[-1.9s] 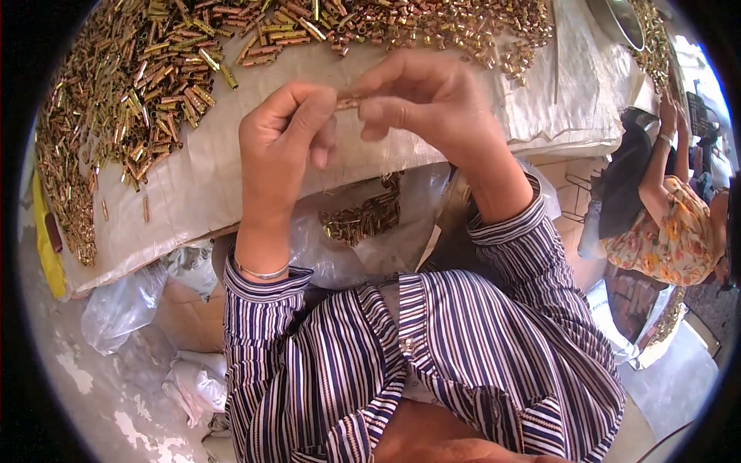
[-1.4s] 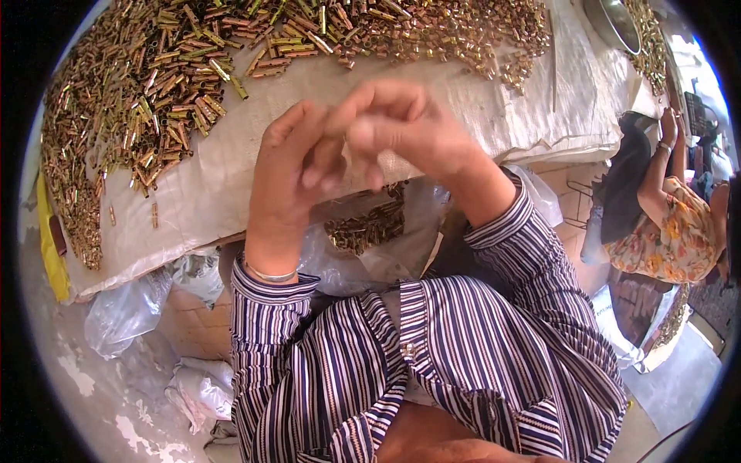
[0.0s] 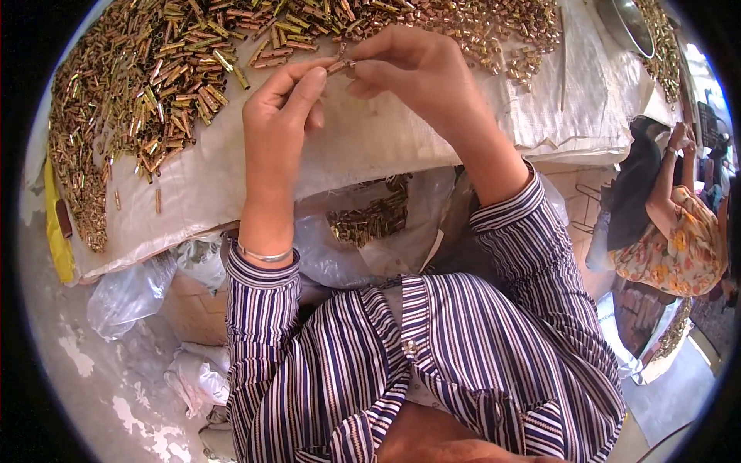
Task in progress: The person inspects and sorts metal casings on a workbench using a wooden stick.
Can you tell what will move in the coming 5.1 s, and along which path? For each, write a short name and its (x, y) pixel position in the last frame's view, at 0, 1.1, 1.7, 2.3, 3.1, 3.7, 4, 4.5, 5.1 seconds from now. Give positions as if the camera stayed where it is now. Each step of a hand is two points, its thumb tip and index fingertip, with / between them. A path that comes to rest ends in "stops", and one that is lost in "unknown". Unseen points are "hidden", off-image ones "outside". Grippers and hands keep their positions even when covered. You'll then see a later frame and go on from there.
brass-coloured metal sleeve: (336, 67) (312, 80) (317, 80) (323, 85) hidden hidden hidden hidden hidden
brass-coloured metal sleeve: hidden hidden hidden hidden hidden hidden hidden (294, 66) (319, 82)
handful of assembled metal sleeves: hidden (291, 120) hidden hidden hidden (274, 111) (261, 81) (261, 97) (294, 129)
left hand: (321, 73)/(333, 69) (292, 69)/(301, 66) (292, 77)/(297, 77) (304, 82)/(314, 79) (321, 127)/(325, 131) (260, 68)/(277, 84) (280, 63)/(266, 62) (294, 75)/(282, 79) (302, 84)/(311, 84)
right hand: (362, 63)/(354, 58) (338, 86)/(333, 74) (340, 86)/(341, 70) (345, 87)/(346, 75) (354, 165)/(341, 154) (372, 66)/(372, 58) (365, 70)/(361, 59) (351, 66)/(350, 61) (343, 68)/(341, 72)

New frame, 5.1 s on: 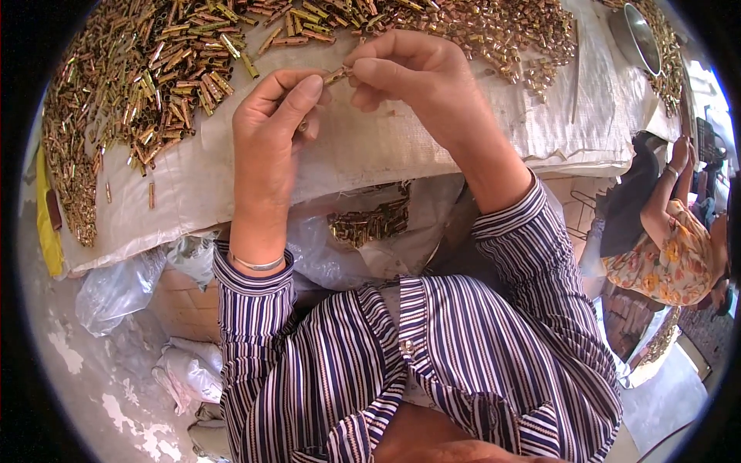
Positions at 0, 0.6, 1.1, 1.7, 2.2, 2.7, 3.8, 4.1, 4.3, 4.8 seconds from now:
brass-coloured metal sleeve: (332, 78) (338, 83) (343, 86) (316, 83) hidden hidden hidden hidden hidden hidden
brass-coloured metal sleeve: hidden hidden hidden hidden (300, 41) (318, 69) (341, 81) (341, 83) (340, 86) (325, 81)
handful of assembled metal sleeves: (302, 125) (309, 130) (313, 134) (302, 104) (270, 56) hidden (287, 103) hidden hidden hidden
left hand: (314, 78)/(323, 79) (322, 82)/(328, 88) (326, 83)/(333, 86) (294, 68)/(313, 76) (290, 38)/(282, 34) (318, 63)/(311, 68) (324, 80)/(329, 78) (323, 83)/(334, 84) (325, 85)/(329, 86) (305, 79)/(317, 87)
right hand: (360, 65)/(356, 68) (360, 66)/(359, 76) (368, 64)/(355, 79) (365, 50)/(364, 34) (366, 54)/(364, 45) (366, 51)/(362, 57) (363, 77)/(360, 71) (363, 79)/(361, 76) (358, 82)/(356, 78) (341, 77)/(341, 83)

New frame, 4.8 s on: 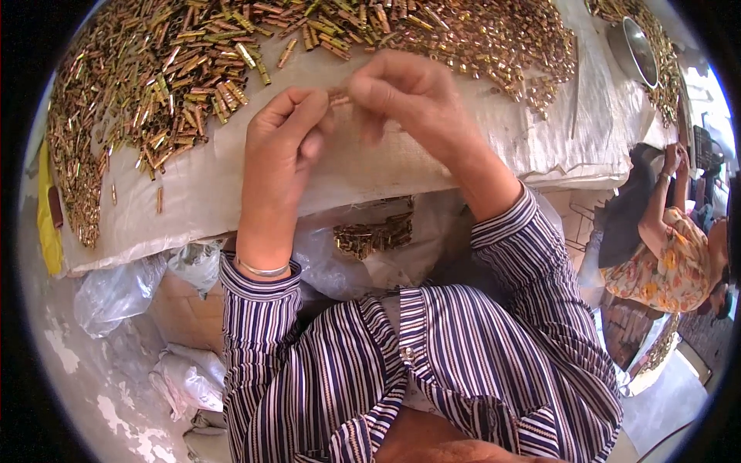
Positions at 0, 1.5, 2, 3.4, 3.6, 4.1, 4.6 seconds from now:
handful of assembled metal sleeves: hidden (309, 132) hidden (375, 206) hidden hidden hidden
left hand: (319, 94)/(330, 102) (319, 84)/(319, 78) (321, 83)/(321, 83) (390, 199)/(384, 192) (400, 213)/(395, 197) (237, 85)/(202, 56) (330, 65)/(314, 22)
right hand: (354, 94)/(353, 100) (358, 102)/(356, 93) (358, 99)/(363, 95) (459, 37)/(465, 27) (456, 42)/(467, 26) (415, 52)/(436, 23) (384, 66)/(398, 21)

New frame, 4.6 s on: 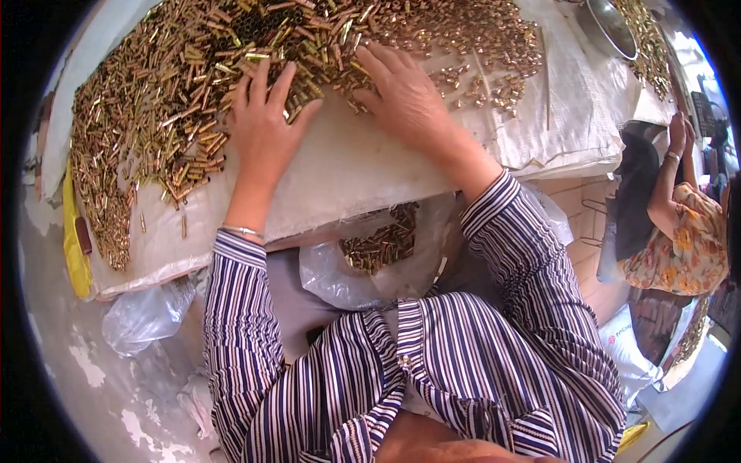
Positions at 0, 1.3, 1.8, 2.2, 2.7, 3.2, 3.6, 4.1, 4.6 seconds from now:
greenish-gold metal sleeve: hidden (320, 152) (327, 134) (332, 119) (328, 125) (319, 125) (319, 136) (321, 144) (312, 214)
left hand: (312, 101)/(290, 65) (323, 159)/(313, 156) (322, 133)/(313, 127) (333, 126)/(335, 122) (317, 130)/(324, 117) (304, 132)/(313, 127) (304, 142)/(311, 132) (307, 148)/(311, 137) (299, 199)/(312, 196)
right hand: (359, 94)/(363, 50) (385, 122)/(379, 115) (366, 113)/(367, 107) (345, 114)/(337, 112) (342, 118)/(335, 112) (341, 115)/(334, 104) (336, 129)/(332, 122) (335, 141)/(335, 134) (325, 213)/(319, 209)

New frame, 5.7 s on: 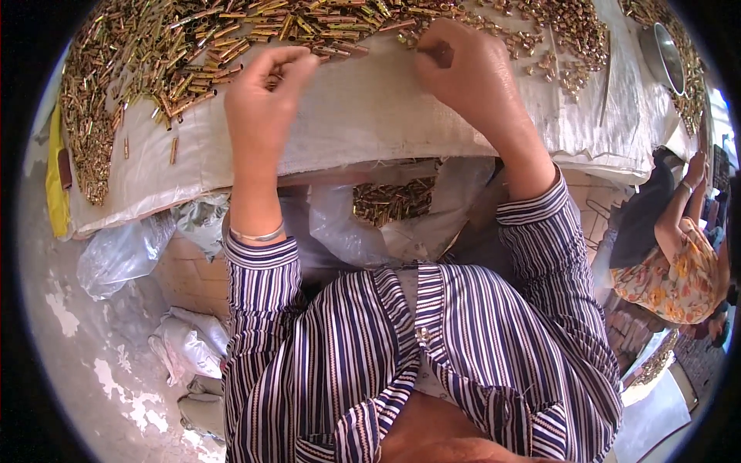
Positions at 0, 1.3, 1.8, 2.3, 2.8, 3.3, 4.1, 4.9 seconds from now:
brass-coloured metal sleeve: (317, 60) (371, 67) (378, 71) (372, 101) hidden hidden hidden hidden
left hand: (306, 59)/(304, 64) (350, 54)/(361, 62) (361, 62)/(367, 72) (357, 80)/(365, 99) (356, 50)/(355, 55) (353, 46)/(352, 50) (335, 54)/(353, 62) (347, 62)/(363, 58)
right hand: (425, 59)/(426, 41) (401, 62)/(396, 61) (401, 63)/(399, 66) (394, 98)/(385, 102) (409, 42)/(417, 34) (409, 42)/(409, 30) (397, 59)/(391, 62) (390, 57)/(387, 61)

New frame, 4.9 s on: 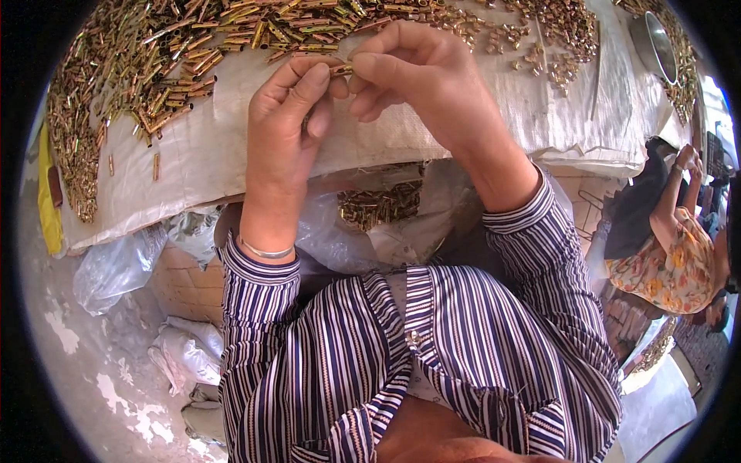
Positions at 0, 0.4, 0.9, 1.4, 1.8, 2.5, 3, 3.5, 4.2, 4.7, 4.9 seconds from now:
small brass-coloured cone nut: (351, 67) (356, 61) (356, 62) (363, 52) (352, 60) (356, 61) (365, 54) (355, 64) (347, 74) hidden hidden
left hand: (318, 69)/(335, 63) (318, 67)/(334, 60) (317, 66)/(337, 67) (307, 61)/(336, 68) (316, 60)/(339, 74) (320, 63)/(338, 75) (321, 62)/(344, 67) (324, 65)/(345, 72) (322, 69)/(338, 74) (320, 73)/(338, 85) (320, 72)/(339, 80)
right hand: (362, 61)/(360, 65) (374, 51)/(363, 60) (379, 49)/(369, 58) (383, 42)/(378, 53) (359, 52)/(365, 56) (369, 51)/(369, 63) (389, 45)/(379, 54) (375, 52)/(366, 62) (362, 60)/(355, 73) (348, 76)/(344, 84) (347, 81)/(342, 89)

